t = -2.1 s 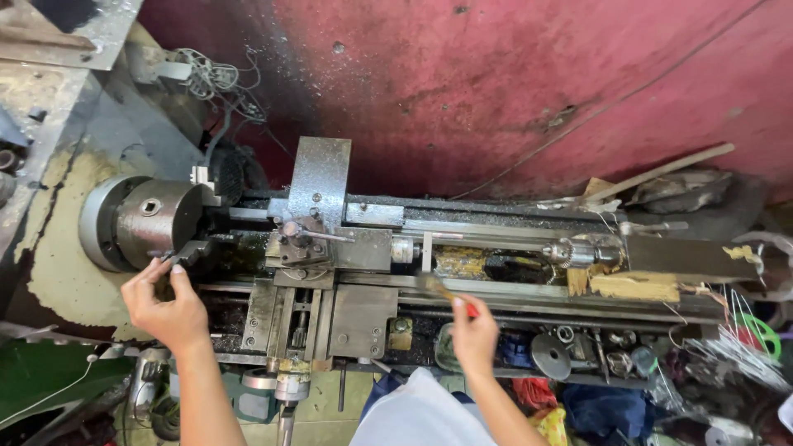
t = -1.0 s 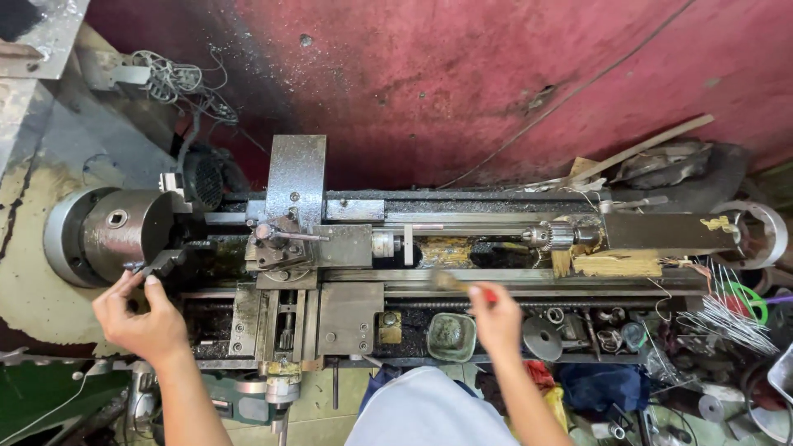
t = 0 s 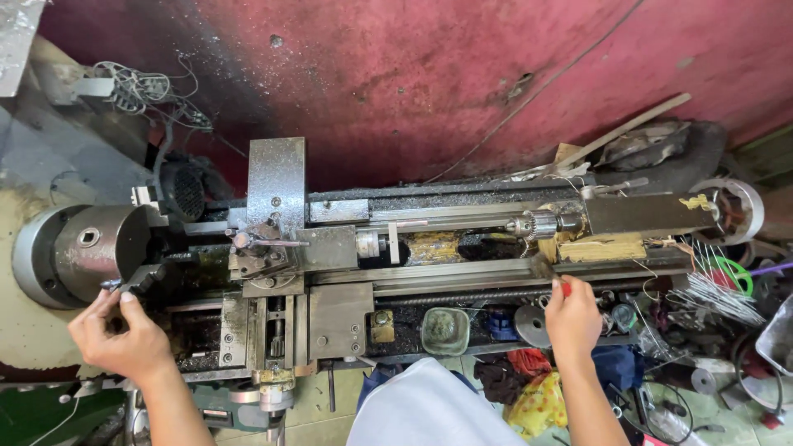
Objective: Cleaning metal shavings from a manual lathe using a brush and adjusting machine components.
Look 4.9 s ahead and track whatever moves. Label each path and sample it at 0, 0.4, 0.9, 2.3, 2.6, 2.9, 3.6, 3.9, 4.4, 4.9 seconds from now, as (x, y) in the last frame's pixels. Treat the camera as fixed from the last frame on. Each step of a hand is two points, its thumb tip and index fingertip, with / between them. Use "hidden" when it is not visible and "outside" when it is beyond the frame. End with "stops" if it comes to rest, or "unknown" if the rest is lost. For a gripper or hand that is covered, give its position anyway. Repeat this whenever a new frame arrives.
small brush with red-tipped wooden handle: (553, 276) (490, 291) (430, 311) (480, 316) (419, 291) (408, 283) (505, 327) (462, 342) (462, 343) (447, 345)
left hand: (122, 297)/(116, 294) (121, 298)/(116, 295) (121, 297)/(115, 294) (146, 296)/(121, 289) (267, 266)/(244, 248) (286, 260)/(265, 242) (288, 260)/(269, 240) (287, 261)/(268, 240) (284, 261)/(267, 240) (272, 309)/(233, 296)
right hand: (558, 284)/(564, 280) (501, 298)/(502, 292) (439, 319)/(439, 310) (486, 324)/(489, 316) (431, 293)/(432, 287) (414, 282)/(414, 279) (526, 334)/(525, 329) (471, 342)/(469, 337) (477, 345)/(489, 337) (434, 259)/(436, 232)

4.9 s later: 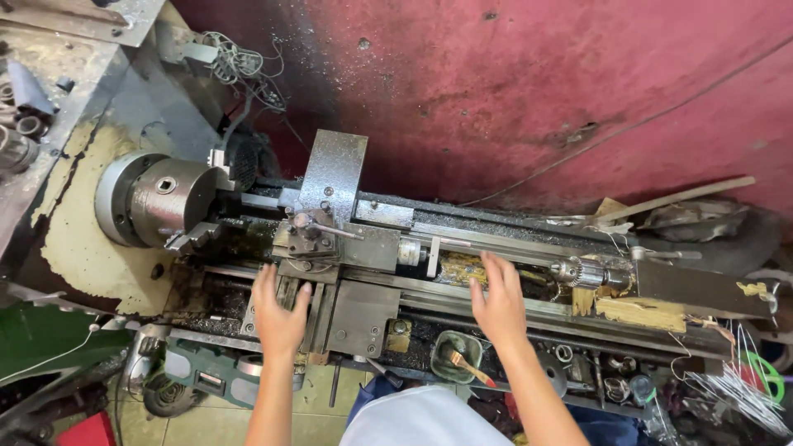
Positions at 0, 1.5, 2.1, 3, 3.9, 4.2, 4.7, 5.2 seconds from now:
left hand: (307, 288)/(275, 267) (320, 303)/(295, 285) stops
right hand: (473, 278)/(481, 253) (448, 283)/(451, 275) (450, 266)/(459, 263) (443, 274)/(445, 265) (446, 273)/(453, 267) (447, 266)/(454, 259) (448, 248)/(452, 238) (446, 247)/(448, 244)

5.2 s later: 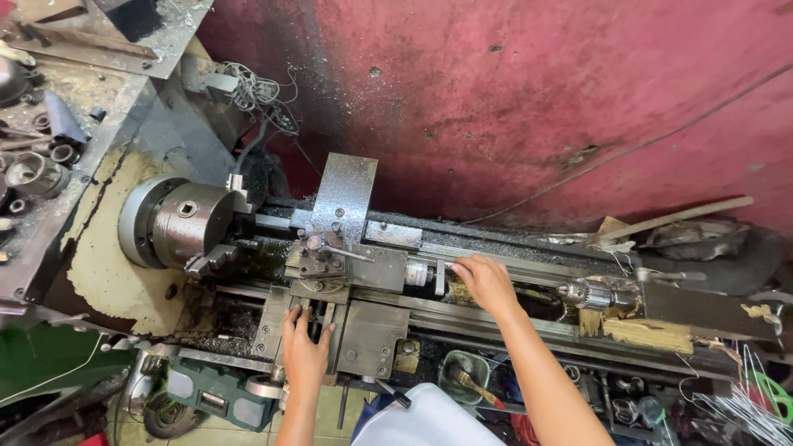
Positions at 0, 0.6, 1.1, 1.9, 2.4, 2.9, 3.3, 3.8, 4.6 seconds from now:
right hand: (454, 268)/(456, 265) (451, 290)/(450, 285) (454, 298)/(456, 289) (454, 268)/(456, 258) (452, 270)/(452, 268) (449, 286)/(450, 287) (450, 302)/(450, 289) (452, 283)/(458, 272) (448, 274)/(454, 265)

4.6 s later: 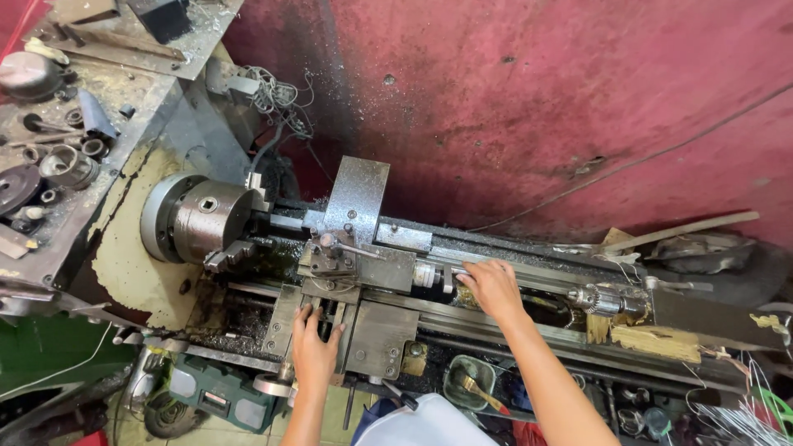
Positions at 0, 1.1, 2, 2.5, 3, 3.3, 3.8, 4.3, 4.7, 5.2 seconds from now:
right hand: (459, 278)/(464, 269) (465, 283)/(468, 275) (454, 288)/(458, 281) (455, 305)/(460, 291) (462, 292)/(466, 282) (462, 269)/(465, 264) (457, 276)/(461, 282) (455, 303)/(459, 293) (461, 273)/(464, 262) (458, 271)/(461, 272)

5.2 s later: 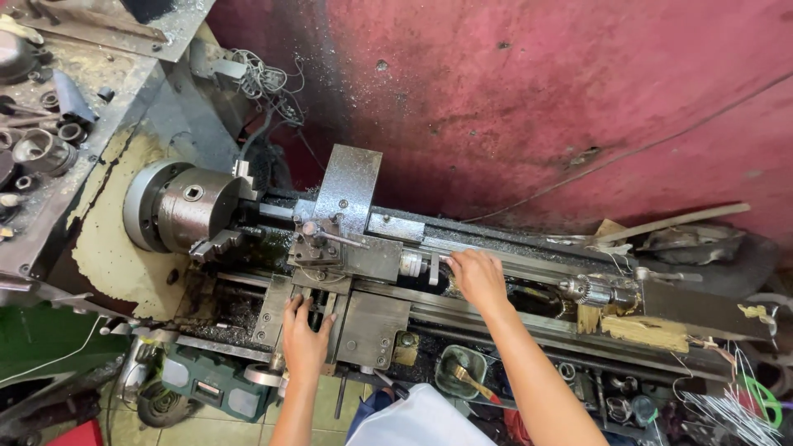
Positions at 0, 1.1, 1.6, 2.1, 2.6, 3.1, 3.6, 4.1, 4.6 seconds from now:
right hand: (450, 261)/(452, 263) (448, 283)/(453, 273) (447, 264)/(448, 260) (441, 293)/(447, 284) (446, 278)/(452, 268) (498, 346)/(508, 329) (492, 402)/(510, 400) (479, 389)/(485, 389) (493, 372)/(492, 376)

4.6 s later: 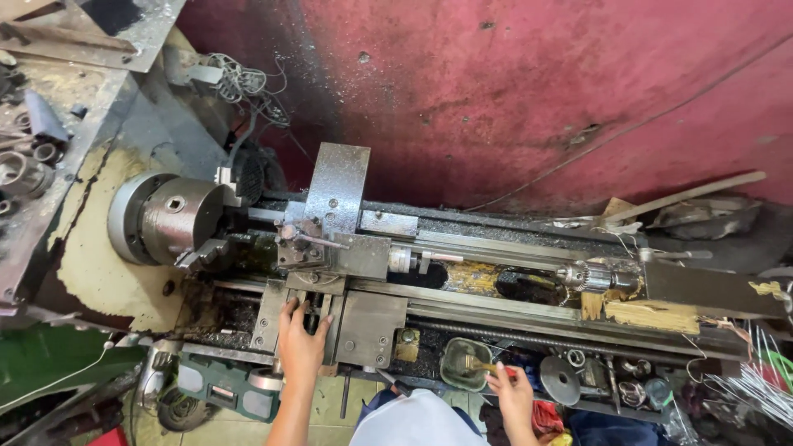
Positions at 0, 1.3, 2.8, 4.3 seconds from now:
small brush with red-tipped wooden handle: (491, 368) (391, 209) (435, 227) (501, 246)
right hand: (498, 364)/(497, 368) (401, 201)/(395, 206) (441, 217)/(441, 218) (503, 243)/(506, 242)

